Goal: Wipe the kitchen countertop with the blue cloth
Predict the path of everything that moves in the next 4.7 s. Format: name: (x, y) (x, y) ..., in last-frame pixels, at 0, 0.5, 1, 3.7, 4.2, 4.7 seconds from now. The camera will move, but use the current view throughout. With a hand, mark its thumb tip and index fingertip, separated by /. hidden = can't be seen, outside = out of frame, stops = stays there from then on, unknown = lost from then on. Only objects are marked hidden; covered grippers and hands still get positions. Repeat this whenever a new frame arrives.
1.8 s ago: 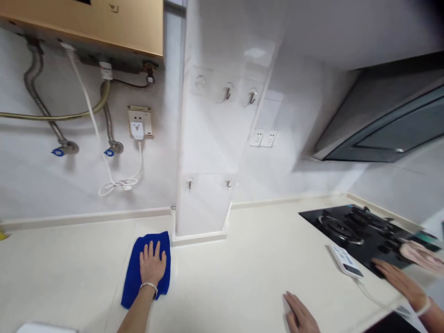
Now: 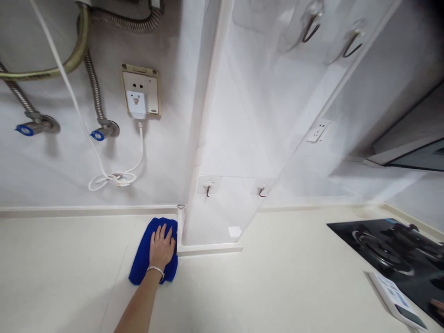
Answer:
blue cloth: (155, 251) (158, 236) (153, 246) (80, 257) (79, 250) (157, 240)
left hand: (171, 239)/(171, 228) (172, 222)/(171, 215) (169, 234)/(166, 224) (100, 234)/(91, 229) (102, 229)/(91, 226) (173, 230)/(171, 221)

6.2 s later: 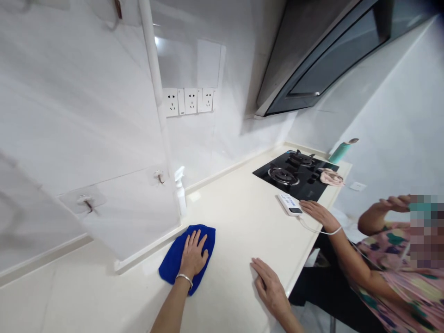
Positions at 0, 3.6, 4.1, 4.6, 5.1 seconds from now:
blue cloth: (188, 258) (196, 257) (212, 311) (285, 271) (234, 281)
right hand: (259, 277)/(251, 263) (185, 266)/(189, 242) (210, 328)/(198, 293) (280, 273)/(279, 255) (225, 282)/(226, 260)

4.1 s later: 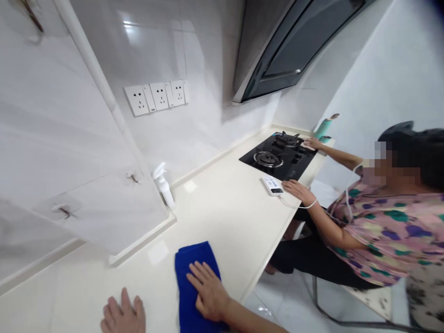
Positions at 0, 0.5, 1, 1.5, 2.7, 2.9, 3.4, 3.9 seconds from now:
blue cloth: (198, 287) (264, 247) (219, 260) (142, 287) (209, 306) (200, 318) outside outside
left hand: (138, 300)/(123, 289) (136, 301)/(124, 292) (134, 305)/(123, 295) (128, 314)/(113, 304) outside outside outside outside
right hand: (197, 300)/(186, 274) (259, 248)/(259, 234) (212, 262)/(212, 244) (131, 302)/(127, 276) (214, 314)/(189, 305) outside/(179, 321) outside outside

